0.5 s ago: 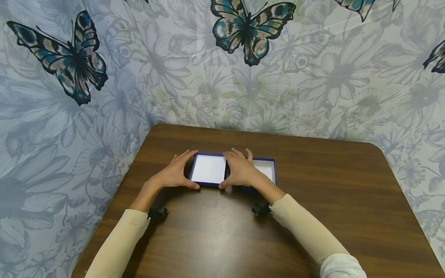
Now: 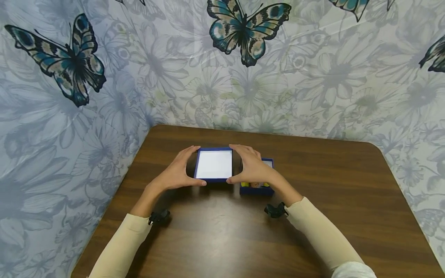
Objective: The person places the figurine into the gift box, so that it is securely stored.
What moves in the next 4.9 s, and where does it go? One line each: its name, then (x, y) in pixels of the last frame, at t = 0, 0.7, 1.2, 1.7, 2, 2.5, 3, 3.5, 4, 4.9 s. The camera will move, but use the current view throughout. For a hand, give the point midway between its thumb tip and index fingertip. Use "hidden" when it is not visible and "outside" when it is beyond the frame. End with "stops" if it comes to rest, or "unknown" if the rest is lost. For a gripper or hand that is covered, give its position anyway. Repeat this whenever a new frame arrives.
blue gift box lid with white lining: (214, 165) (241, 166) (256, 166) (262, 166) (261, 166) (263, 167) (264, 170) (264, 167) (266, 162) (263, 156)
left hand: (198, 164) (224, 165) (237, 165) (238, 168) (237, 166) (236, 164) (236, 161) (237, 161) (237, 165) (234, 156)
right hand: (222, 163) (252, 164) (267, 165) (273, 166) (274, 169) (274, 165) (274, 164) (275, 166) (275, 167) (278, 160)

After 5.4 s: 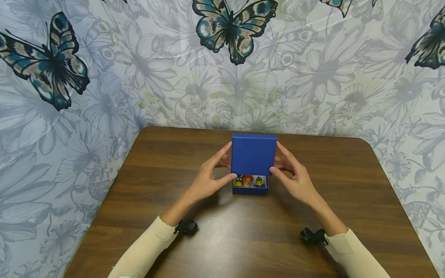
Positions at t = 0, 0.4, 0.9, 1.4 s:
blue gift box lid with white lining: (254, 154) (253, 156) (252, 160) (251, 165)
left hand: (228, 160) (229, 163) (230, 164) (230, 169)
right hand: (269, 158) (265, 162) (262, 165) (260, 169)

